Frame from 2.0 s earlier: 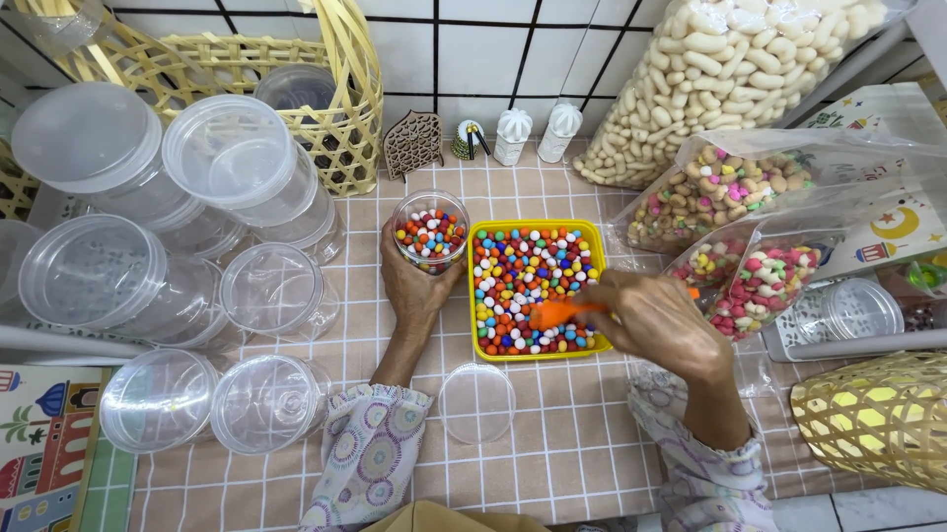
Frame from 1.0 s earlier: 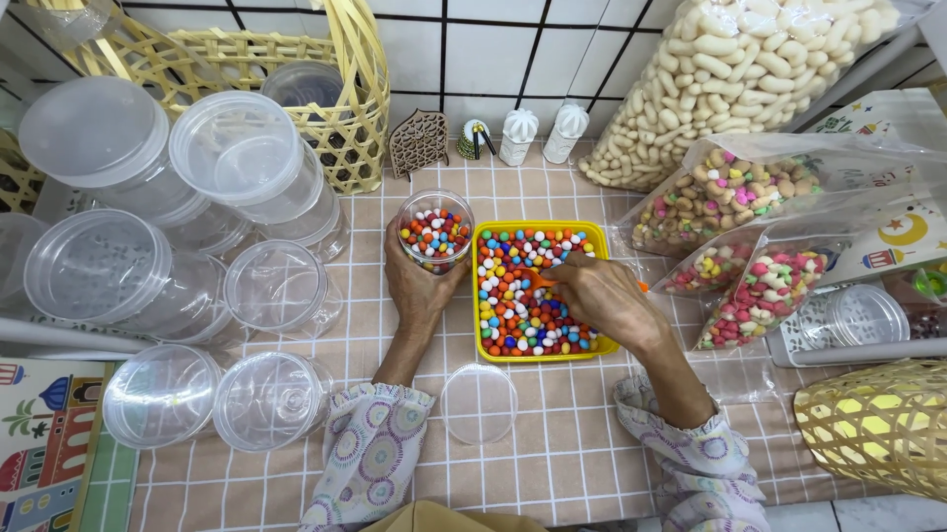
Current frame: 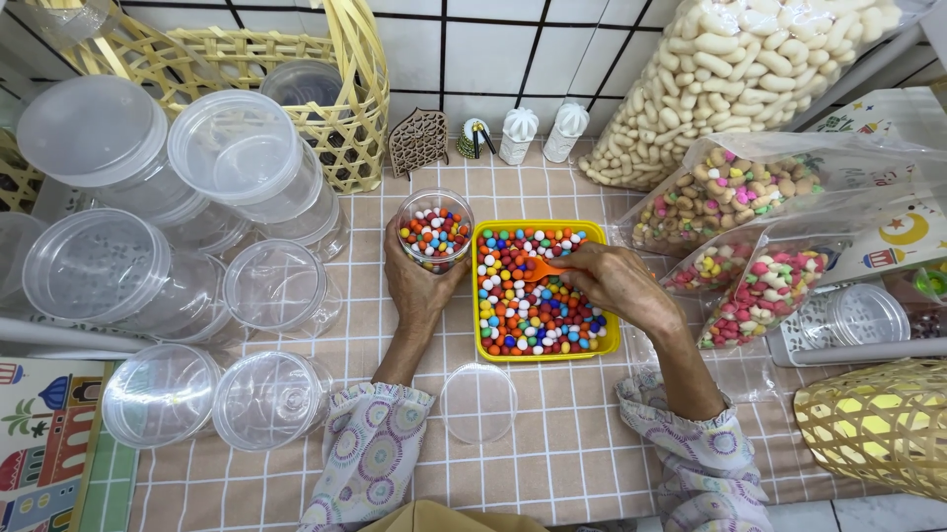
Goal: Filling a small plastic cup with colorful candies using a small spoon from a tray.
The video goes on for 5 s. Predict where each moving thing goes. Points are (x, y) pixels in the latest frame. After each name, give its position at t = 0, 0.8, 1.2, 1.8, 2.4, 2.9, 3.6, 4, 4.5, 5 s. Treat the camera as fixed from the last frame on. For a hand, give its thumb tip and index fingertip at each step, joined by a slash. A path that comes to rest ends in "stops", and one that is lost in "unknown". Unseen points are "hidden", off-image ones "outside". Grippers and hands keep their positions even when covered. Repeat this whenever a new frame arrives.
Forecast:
small orange plastic spoon: (550, 269) (549, 271) (548, 272) (545, 268) (538, 274) (543, 268) (545, 262) (542, 257) (490, 218) (473, 211)
right hand: (560, 276)/(551, 265) (561, 278)/(549, 268) (559, 278)/(549, 268) (563, 274)/(553, 263) (547, 279)/(537, 274) (551, 275)/(539, 261) (555, 271)/(544, 260) (553, 267)/(542, 254) (505, 234)/(494, 219) (515, 222)/(491, 217)

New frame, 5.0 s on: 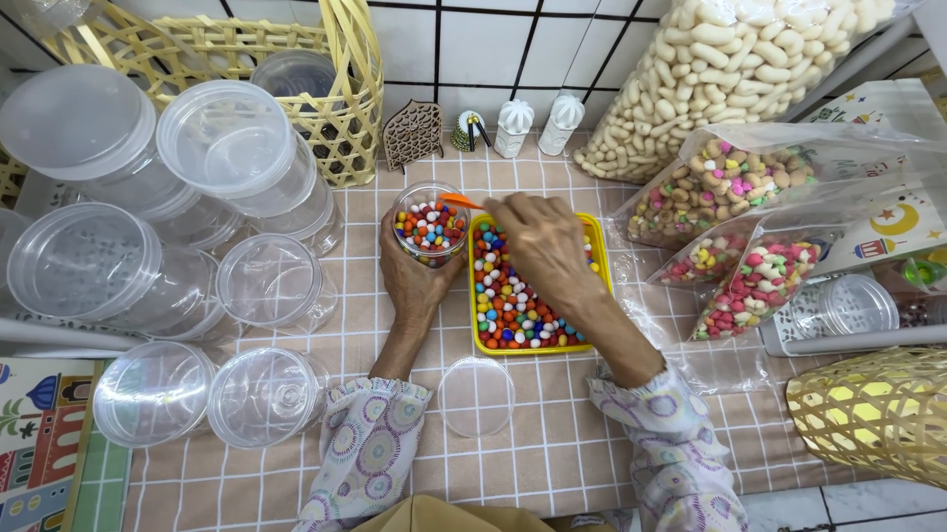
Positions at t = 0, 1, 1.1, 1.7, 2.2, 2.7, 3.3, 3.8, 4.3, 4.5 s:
small orange plastic spoon: (471, 204) (584, 291) (576, 289) (546, 261) (550, 275) (557, 287) (557, 274) (551, 275) (555, 269) (556, 266)
right hand: (513, 215)/(489, 209) (597, 300)/(589, 299) (590, 298)/(583, 294) (570, 268)/(559, 263) (560, 282)/(549, 277) (563, 292)/(558, 293) (571, 281)/(566, 275) (563, 282)/(559, 283) (565, 273)/(559, 269) (566, 271)/(560, 264)

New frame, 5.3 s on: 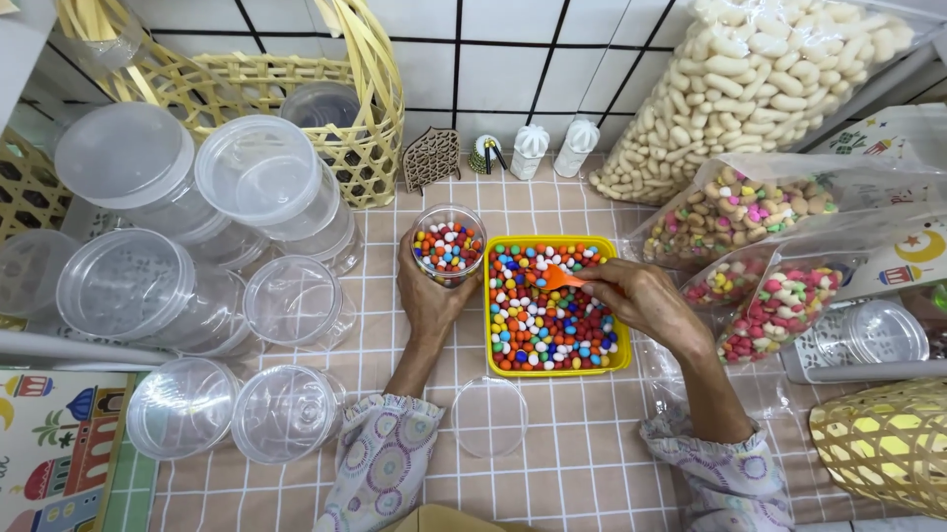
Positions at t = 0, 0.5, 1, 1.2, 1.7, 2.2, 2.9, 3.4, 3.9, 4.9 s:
small orange plastic spoon: (571, 279) (504, 237) (545, 247) (575, 267) (558, 297) (562, 290) (560, 284) (559, 282) (556, 275) (467, 234)
right hand: (584, 289)/(574, 279) (521, 247)/(511, 239) (589, 261)/(563, 250) (603, 267)/(591, 272) (563, 293)/(560, 297) (572, 288)/(567, 285) (570, 289)/(561, 281) (570, 290)/(560, 279) (570, 281)/(557, 270) (499, 247)/(480, 236)

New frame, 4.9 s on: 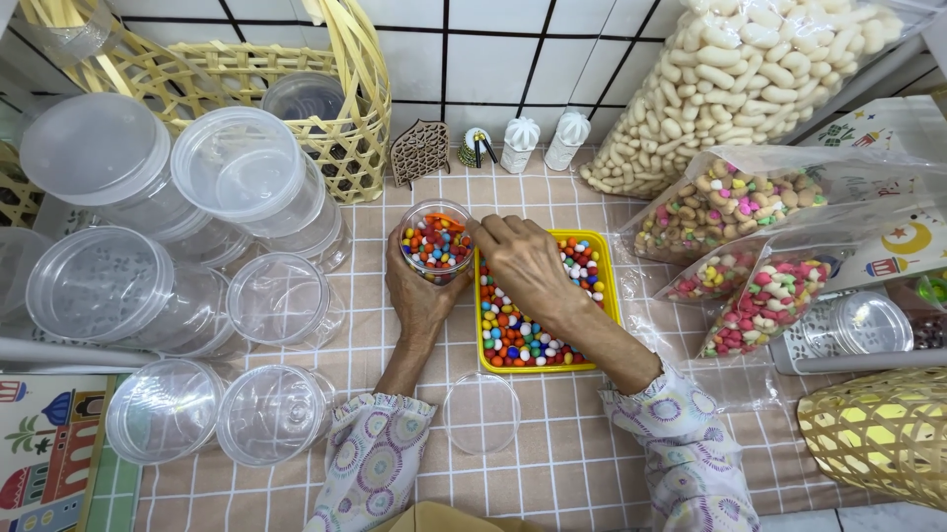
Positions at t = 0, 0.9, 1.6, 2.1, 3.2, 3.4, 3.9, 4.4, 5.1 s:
small orange plastic spoon: (457, 228) (563, 258) (553, 286) (562, 277) (559, 273) (556, 269) (518, 245) (462, 232) (537, 256)
right hand: (490, 241)/(471, 230) (592, 262)/(576, 259) (563, 288)/(555, 285) (575, 277)/(564, 273) (574, 276)/(561, 269) (571, 273)/(556, 266) (541, 254)/(527, 241) (498, 244)/(480, 239) (574, 262)/(558, 265)

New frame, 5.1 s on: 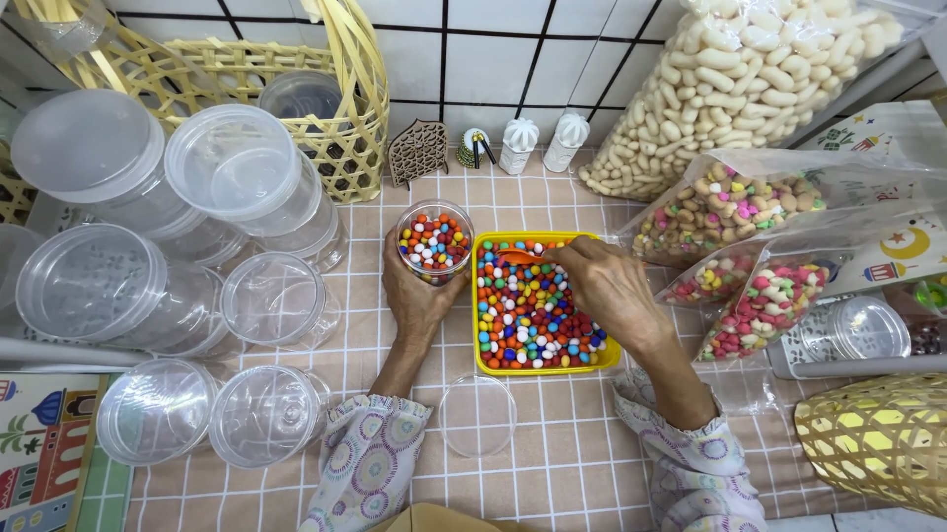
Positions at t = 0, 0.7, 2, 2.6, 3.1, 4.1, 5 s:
small orange plastic spoon: (533, 259) (535, 288) (542, 279) (538, 281) (532, 286) (537, 274) (535, 276)
right hand: (570, 266)/(555, 268) (554, 287)/(540, 284) (564, 284)/(547, 277) (557, 285)/(539, 279) (552, 291)/(536, 284) (556, 281)/(542, 270) (556, 284)/(541, 271)

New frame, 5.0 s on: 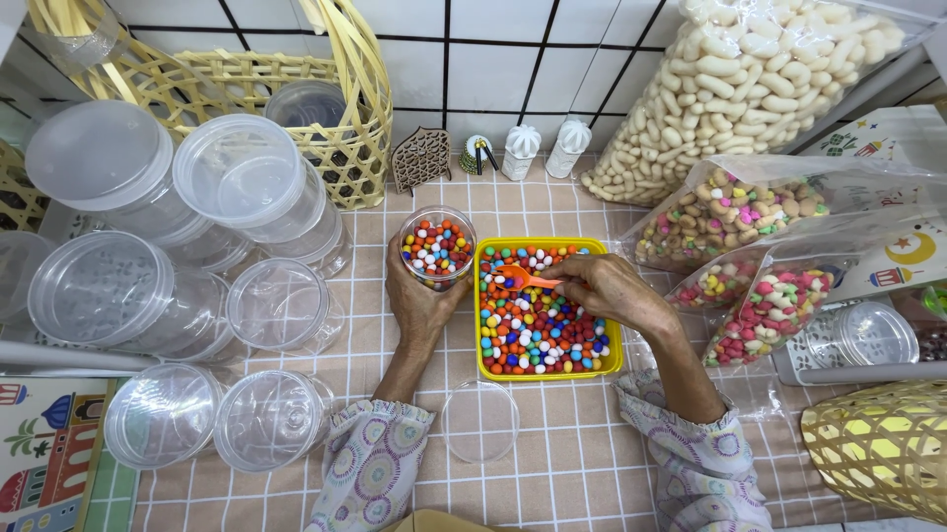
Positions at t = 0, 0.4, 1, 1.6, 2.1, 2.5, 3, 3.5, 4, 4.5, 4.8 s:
right hand: (558, 288)/(542, 276) (561, 290)/(547, 283) (557, 294)/(542, 290) (560, 295)/(547, 286) (555, 294)/(540, 286) (565, 293)/(549, 285) (562, 294)/(547, 286) (564, 287)/(549, 277) (557, 306)/(537, 305) (561, 296)/(548, 286) (554, 293)/(545, 287)

